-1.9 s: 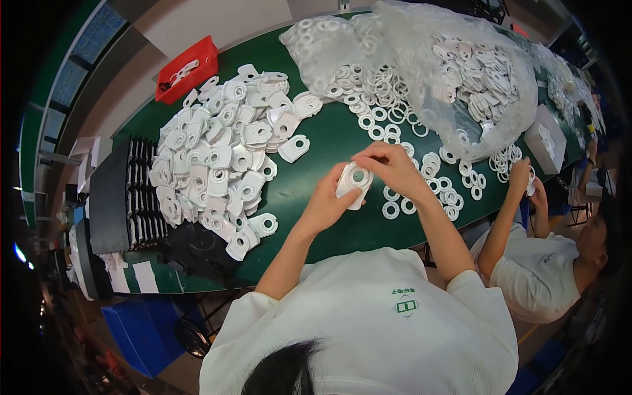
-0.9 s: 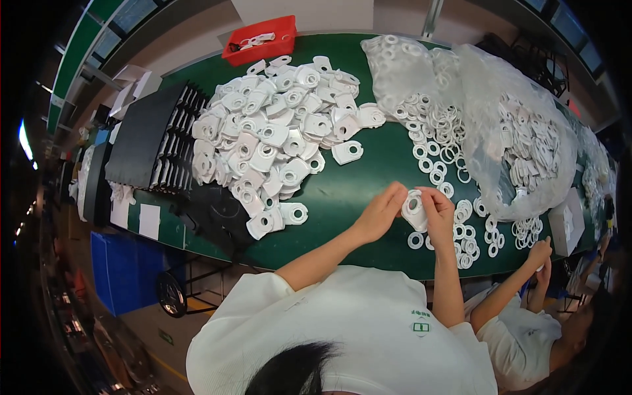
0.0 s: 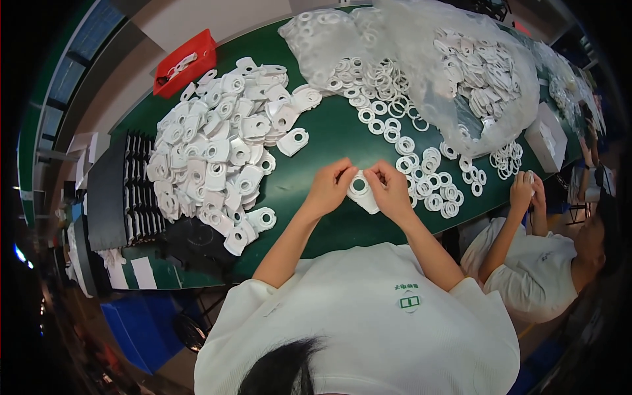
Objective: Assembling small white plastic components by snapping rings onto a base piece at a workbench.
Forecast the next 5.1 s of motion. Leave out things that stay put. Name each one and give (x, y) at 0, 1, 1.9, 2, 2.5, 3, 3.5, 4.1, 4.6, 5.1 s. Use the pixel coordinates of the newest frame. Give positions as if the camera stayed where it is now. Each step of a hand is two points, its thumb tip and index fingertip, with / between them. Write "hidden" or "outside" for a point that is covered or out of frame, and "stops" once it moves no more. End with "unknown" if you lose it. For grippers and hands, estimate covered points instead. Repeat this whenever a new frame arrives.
white plastic base piece: (362, 192) (317, 153) (182, 136) stops
white plastic base piece: hidden hidden (472, 92) (462, 93) (382, 179) (345, 186) (345, 179) (352, 170) (351, 171) (363, 183)
white flat plastic ring: (391, 187) (391, 187) (391, 187) (391, 187) (374, 164) (335, 176) (337, 167) hidden hidden hidden
white C-shaped snap ring: hidden hidden hidden hidden hidden hidden (390, 127) (354, 157) (354, 158) hidden
left hand: (354, 169)/(347, 176) (305, 162)/(304, 150) (390, 197)/(390, 181) (389, 193)/(387, 179) (367, 161)/(365, 158) (337, 174)/(344, 168) (340, 174)/(344, 160) (348, 178)/(356, 154) (353, 170)/(359, 154) (360, 174)/(366, 170)
right hand: (366, 172)/(368, 175) (400, 122)/(396, 123) (469, 92)/(470, 85) (472, 101)/(472, 91) (398, 173)/(392, 167) (391, 103)/(396, 102) (389, 117)/(389, 114) (380, 173)/(363, 166) (374, 180)/(361, 170) (368, 159)/(367, 158)

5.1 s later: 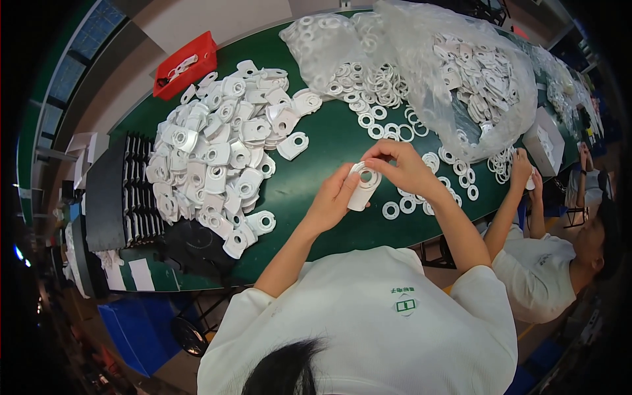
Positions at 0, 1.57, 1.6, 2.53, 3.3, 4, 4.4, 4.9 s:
white plastic base piece: (362, 188) (366, 189) (366, 189) (327, 173) hidden hidden hidden hidden
white plastic base piece: hidden hidden hidden hidden (447, 95) (468, 100) (408, 160) (398, 182)
left hand: (360, 179)/(366, 175) (351, 164)/(352, 174) (352, 164)/(353, 174) (319, 173)/(318, 160) (325, 112)/(315, 87) (275, 119)/(274, 111) (346, 127)/(348, 117) (373, 147)/(374, 145)
right hand: (368, 164)/(367, 162) (366, 167)/(366, 168) (365, 166)/(365, 168) (360, 166)/(362, 170) (445, 101)/(449, 90) (473, 99)/(474, 96) (423, 147)/(421, 144) (416, 163)/(412, 165)

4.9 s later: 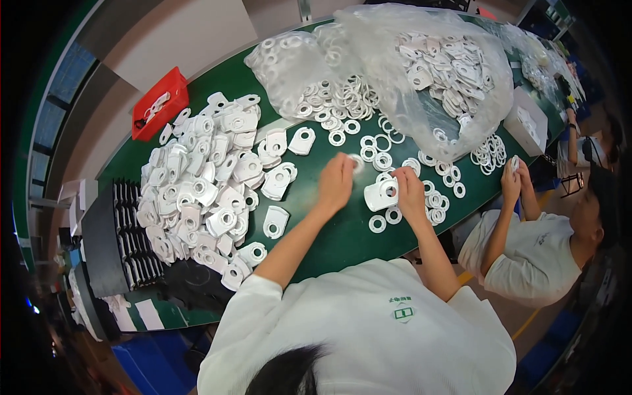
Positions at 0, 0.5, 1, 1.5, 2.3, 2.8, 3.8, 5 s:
white plastic base piece: (381, 195) (340, 227) (337, 211) (333, 198) (336, 206) (345, 229) (346, 210) hidden
white flat plastic ring: (354, 164) (339, 215) (332, 200) hidden hidden hidden hidden hidden
white C-shaped snap ring: hidden hidden (383, 124) (332, 183) hidden hidden hidden hidden
left hand: (351, 163)/(352, 161) (340, 212)/(343, 209) (327, 206)/(339, 193) (331, 207)/(333, 182) (336, 206)/(339, 188) (337, 209)/(334, 216) (333, 193)/(331, 197) (170, 173)/(159, 184)
right hand: (396, 173)/(392, 174) (378, 146)/(382, 143) (385, 137)/(387, 132) (345, 175)/(344, 173) (342, 178)/(342, 176) (346, 204)/(349, 203) (344, 192)/(343, 194) (434, 101)/(435, 96)

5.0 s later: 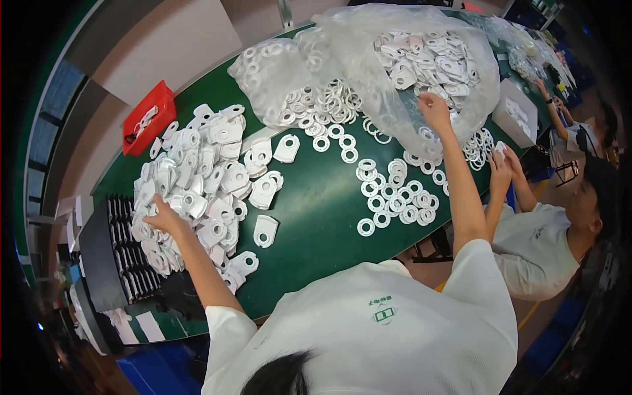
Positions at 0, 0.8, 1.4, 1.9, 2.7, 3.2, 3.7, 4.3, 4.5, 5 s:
white plastic base piece: hidden hidden (402, 76) (360, 185) (310, 211) (322, 196) (311, 198) (322, 198) (323, 197) (324, 204)
white flat plastic ring: (321, 143) (321, 143) (321, 143) (342, 174) (302, 203) (316, 188) (305, 191) hidden hidden hidden
white C-shaped snap ring: hidden hidden hidden hidden hidden (338, 167) (351, 181) hidden hidden hidden
white C-shaped snap ring: hidden hidden hidden hidden hidden (352, 153) (364, 165) (321, 186) (321, 185) hidden
left hand: (160, 189)/(150, 200) (242, 167)/(230, 158) (321, 146)/(312, 141) (337, 171)/(334, 159) (302, 205)/(309, 196) (324, 207)/(320, 183) (313, 206)/(310, 185) (324, 207)/(322, 181) (321, 203)/(323, 182) (326, 205)/(328, 187)
right hand: (417, 100)/(418, 94) (370, 96)/(371, 98) (405, 91)/(408, 86) (355, 181)/(346, 179) (373, 146)/(379, 146) (364, 148)/(366, 149) (366, 164)/(370, 170) (333, 184)/(335, 186) (334, 182)/(337, 185) (336, 181)/(339, 179)

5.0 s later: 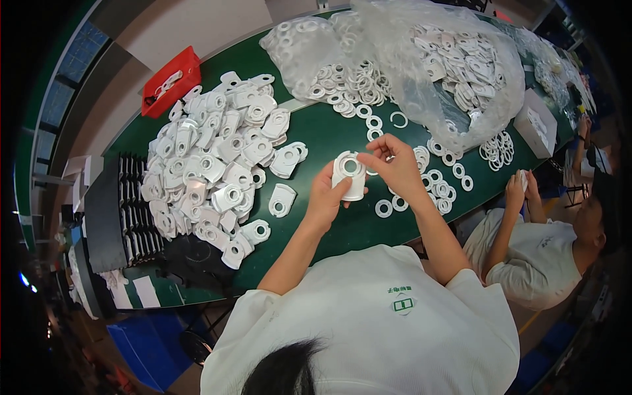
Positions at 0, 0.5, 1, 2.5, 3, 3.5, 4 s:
white plastic base piece: (349, 177) (358, 198) (363, 204) (358, 175) (350, 162) (341, 175) hidden
left hand: (351, 178)/(354, 161) (351, 178)/(349, 186) (356, 184)/(354, 194) (344, 161)/(344, 168) (348, 167)/(342, 157) (337, 181)/(335, 164) (164, 160)/(150, 172)
right hand: (364, 156)/(366, 154) (359, 172)/(365, 172) (361, 177)/(371, 177) (361, 159)/(357, 158) (358, 149)/(353, 154) (354, 165)/(352, 165) (449, 92)/(454, 85)

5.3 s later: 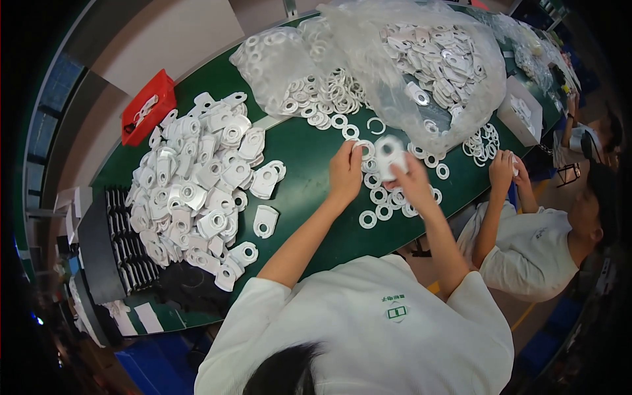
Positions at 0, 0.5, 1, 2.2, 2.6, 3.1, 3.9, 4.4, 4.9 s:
white plastic base piece: (391, 158) (311, 212) (306, 196) (322, 200) (323, 205) (323, 203) (333, 200) (323, 178) (317, 194)
white flat plastic ring: (363, 150) (304, 204) (302, 186) hidden hidden hidden hidden hidden hidden
white C-shaped snap ring: (353, 175) (353, 175) (342, 169) (323, 186) hidden hidden hidden hidden hidden
left hand: (363, 153)/(361, 148) (297, 200)/(310, 197) (302, 195)/(307, 181) (322, 200)/(327, 182) (326, 206)/(328, 187) (308, 190)/(315, 194) (315, 182)/(316, 195) (323, 186)/(319, 179) (316, 201)/(314, 192)
right hand: (395, 162)/(392, 152) (335, 205)/(333, 200) (351, 170)/(353, 168) (318, 181)/(313, 176) (326, 180)/(318, 179) (321, 179)/(319, 179) (329, 182)/(327, 180) (331, 161)/(328, 166) (324, 183)/(328, 185)

